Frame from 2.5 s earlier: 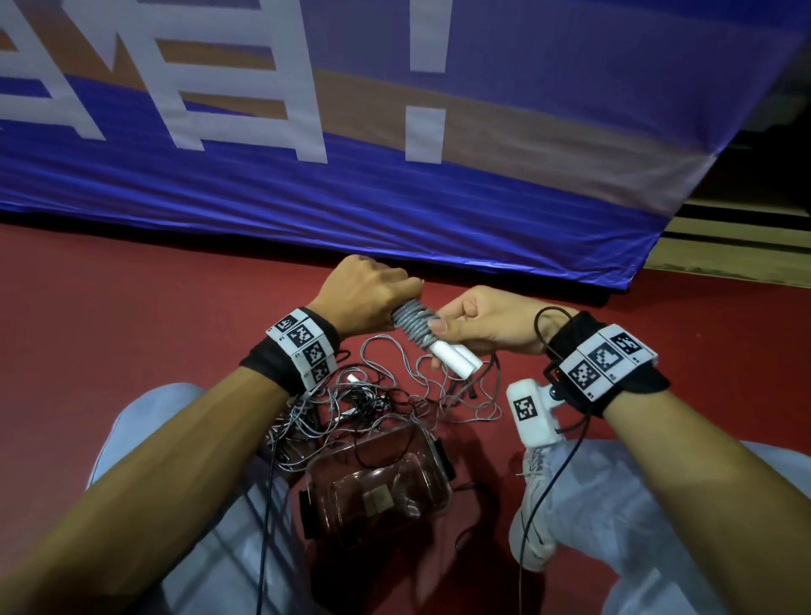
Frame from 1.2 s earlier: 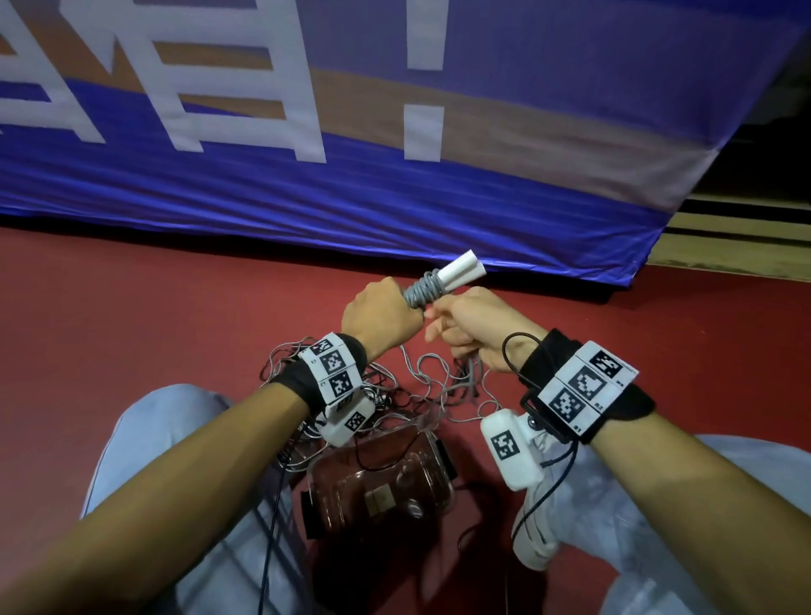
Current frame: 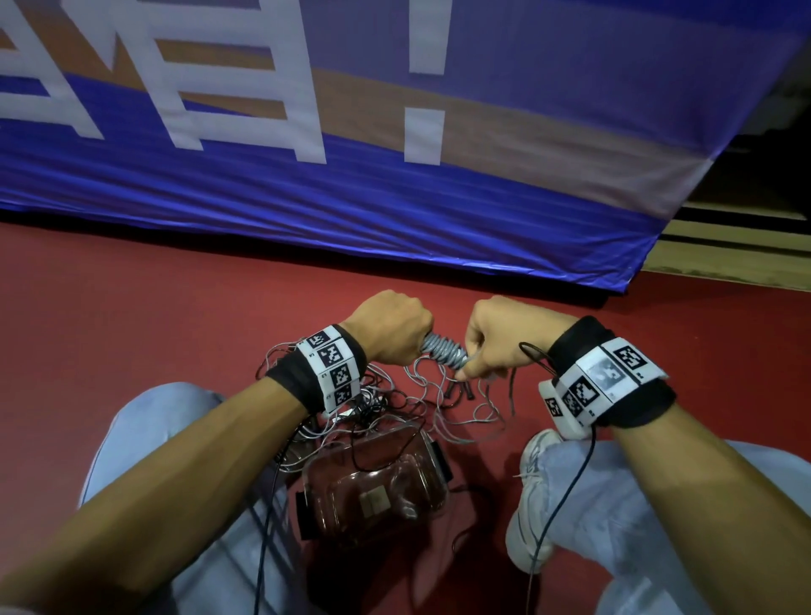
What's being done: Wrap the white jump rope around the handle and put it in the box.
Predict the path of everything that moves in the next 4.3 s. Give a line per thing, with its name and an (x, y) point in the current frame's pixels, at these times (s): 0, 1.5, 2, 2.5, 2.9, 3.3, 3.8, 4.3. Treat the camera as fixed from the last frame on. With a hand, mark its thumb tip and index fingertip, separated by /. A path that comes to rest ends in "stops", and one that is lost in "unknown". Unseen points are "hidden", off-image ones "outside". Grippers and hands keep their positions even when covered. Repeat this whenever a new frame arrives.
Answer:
white-handled jump rope with grey cord: (442, 350) (420, 297) (418, 275) (431, 328) (419, 329) (404, 318) (394, 309) (417, 256)
left hand: (420, 338)/(408, 336) (401, 293)/(397, 287) (396, 293)/(386, 299) (398, 335)/(391, 333) (388, 315)/(376, 317) (360, 302)/(365, 292) (388, 282)/(365, 288) (420, 287)/(392, 298)
right hand: (455, 378)/(484, 370) (437, 277)/(416, 319) (442, 280)/(425, 300) (448, 308)/(455, 337) (430, 319)/(455, 337) (417, 333)/(424, 334) unknown

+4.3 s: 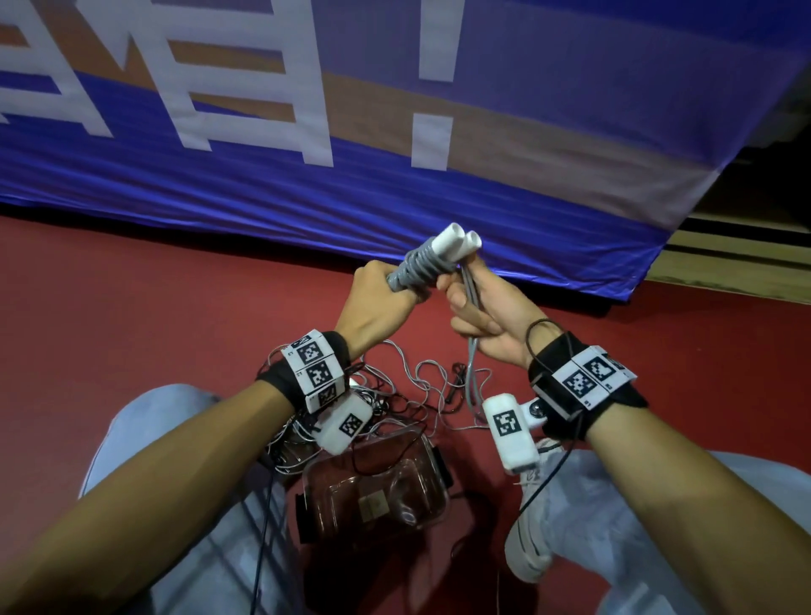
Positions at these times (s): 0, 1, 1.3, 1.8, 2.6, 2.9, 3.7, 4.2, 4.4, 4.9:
white-handled jump rope with grey cord: (424, 262) (448, 343) (446, 352) (442, 292) (411, 284) (470, 323) (445, 337) (435, 329) (438, 320) (431, 318)
left hand: (427, 293)/(399, 304) (408, 341)/(399, 346) (417, 341)/(401, 344) (416, 303)/(403, 316) (382, 306)/(376, 314) (408, 344)/(402, 351) (429, 339)/(418, 341) (413, 322)/(416, 310) (436, 334)/(435, 317) (430, 291)/(417, 294)
right hand: (468, 243)/(438, 288) (469, 290)/(465, 322) (441, 305)/(472, 327) (430, 283)/(433, 292) (383, 333)/(395, 369) (425, 336)/(416, 315) (434, 296)/(448, 326) (434, 284)/(444, 313) (444, 284)/(453, 303) (437, 284)/(440, 295)

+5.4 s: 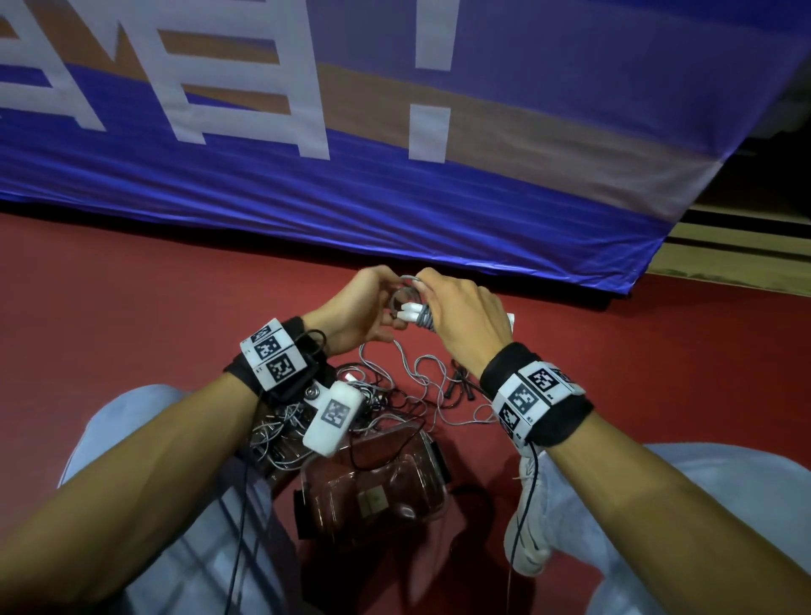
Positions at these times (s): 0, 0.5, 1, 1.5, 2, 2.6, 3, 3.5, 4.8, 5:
white-handled jump rope with grey cord: (423, 316) (421, 313) (414, 316) (416, 318) (432, 320) (451, 319) (432, 331) (402, 317) (355, 497) (344, 480)
left hand: (400, 281)/(405, 298) (405, 285)/(413, 294) (399, 296)/(400, 301) (402, 299)/(396, 308) (401, 280)/(407, 291) (415, 268)/(422, 287) (418, 266)/(425, 283) (403, 309)/(381, 312) (290, 484)/(285, 498) (312, 478)/(300, 481)
right hand: (417, 284)/(426, 292) (417, 281)/(426, 288) (413, 286)/(422, 288) (413, 290)/(419, 294) (417, 286)/(420, 298) (430, 272)/(436, 294) (429, 257)/(404, 285) (390, 311)/(423, 310) (356, 495)/(370, 488) (345, 485)/(354, 487)

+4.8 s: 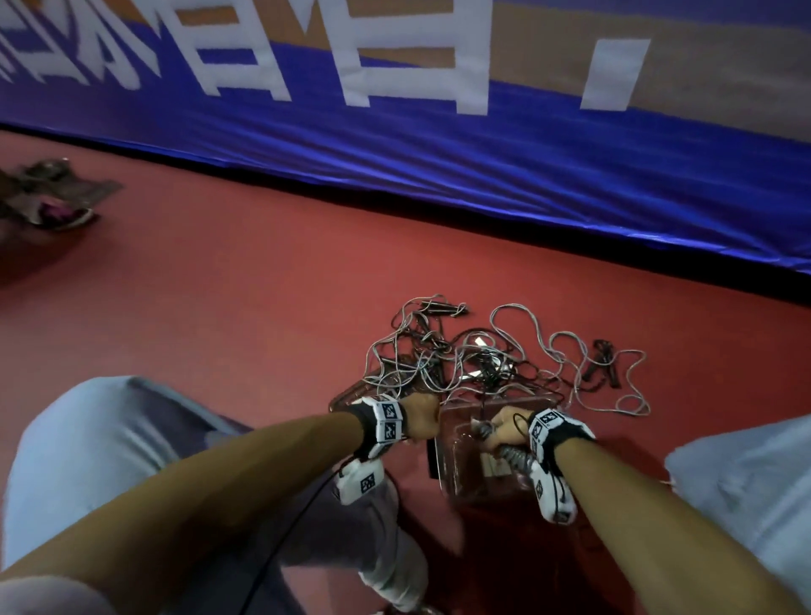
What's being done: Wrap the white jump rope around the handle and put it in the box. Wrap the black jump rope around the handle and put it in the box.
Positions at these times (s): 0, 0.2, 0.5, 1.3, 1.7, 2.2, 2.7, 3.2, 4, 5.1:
white-handled jump rope with grey cord: (504, 449) (488, 432) (475, 457) (470, 467) stops
black jump rope: (488, 364) (488, 364) (488, 364) (488, 364) (505, 346) (548, 159) (535, 244) (568, 251) (690, 181) (747, 209)
left hand: (433, 424)/(427, 436) (449, 425)/(436, 426) (440, 436)/(432, 420) (526, 427)/(523, 396) (522, 370)/(510, 332) (555, 212)/(526, 233) (533, 248)/(510, 258) (633, 137)/(586, 160) (607, 257)/(597, 201) (342, 141)/(363, 140)
right hand: (488, 452)/(501, 449) (474, 440)/(482, 445) (456, 443)/(466, 453) (515, 410)/(512, 421) (512, 327)/(500, 335) outside (747, 119)/(661, 172) (575, 278)/(623, 188) (734, 115)/(693, 180) outside/(767, 169)

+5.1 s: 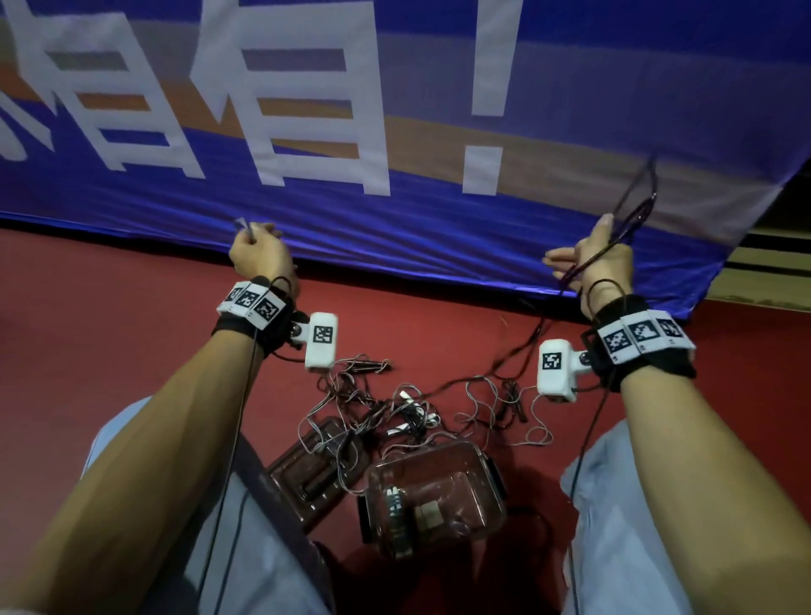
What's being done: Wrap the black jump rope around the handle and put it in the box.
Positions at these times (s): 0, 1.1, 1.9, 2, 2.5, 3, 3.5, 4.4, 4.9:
black jump rope: (577, 273) (509, 305) (490, 312) (473, 305) (428, 312) (470, 315) (461, 339) (438, 329) (442, 328)
left hand: (257, 228)/(276, 227) (482, 307)/(471, 329) (474, 209)/(478, 232) (463, 203)/(470, 227) (321, 200)/(340, 211) (365, 279)/(365, 302) (452, 273)/(428, 315) (376, 233)/(355, 257) (369, 268)/(379, 281)
right hand: (606, 219)/(573, 249) (569, 250)/(552, 261) (499, 292)/(478, 299) (484, 290)/(467, 312) (433, 347)/(434, 343) (473, 266)/(466, 289) (462, 271)/(455, 294) (429, 298)/(422, 340) (431, 305)/(417, 325)

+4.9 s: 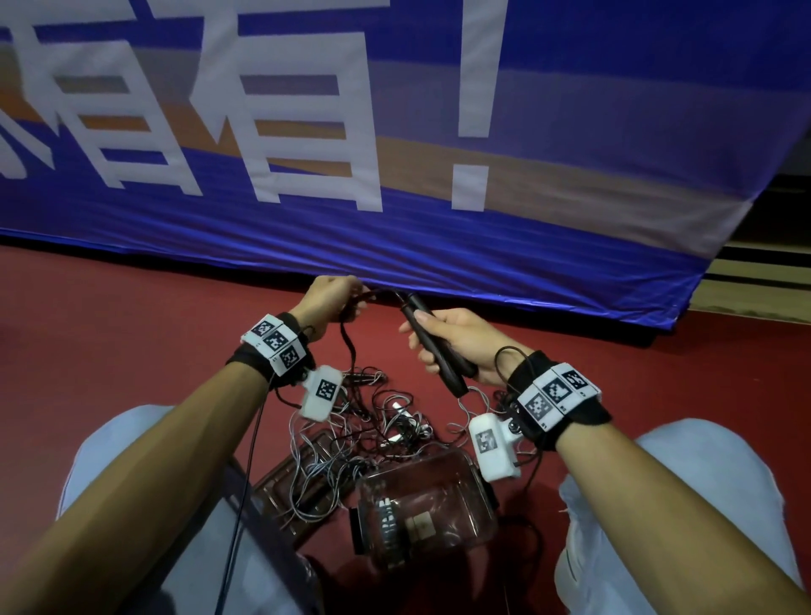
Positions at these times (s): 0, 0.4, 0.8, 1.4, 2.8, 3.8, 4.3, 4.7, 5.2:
black jump rope: (430, 337) (429, 338) (431, 336) (423, 331) (400, 318) (434, 290) (402, 345) (405, 341) (394, 333)
left hand: (360, 280)/(369, 293) (413, 269)/(405, 302) (406, 268)/(389, 301) (409, 263)/(402, 300) (400, 250)/(372, 277) (413, 316)/(406, 284) (388, 315)/(387, 311) (394, 311)/(372, 315) (362, 332)/(355, 328)
right hand: (417, 315)/(404, 334) (414, 313)/(394, 327) (418, 313)/(399, 322) (409, 317)/(393, 325) (391, 340)/(400, 357) (415, 300)/(411, 316) (381, 358)/(391, 375) (395, 325)/(391, 357) (378, 361)/(377, 376)

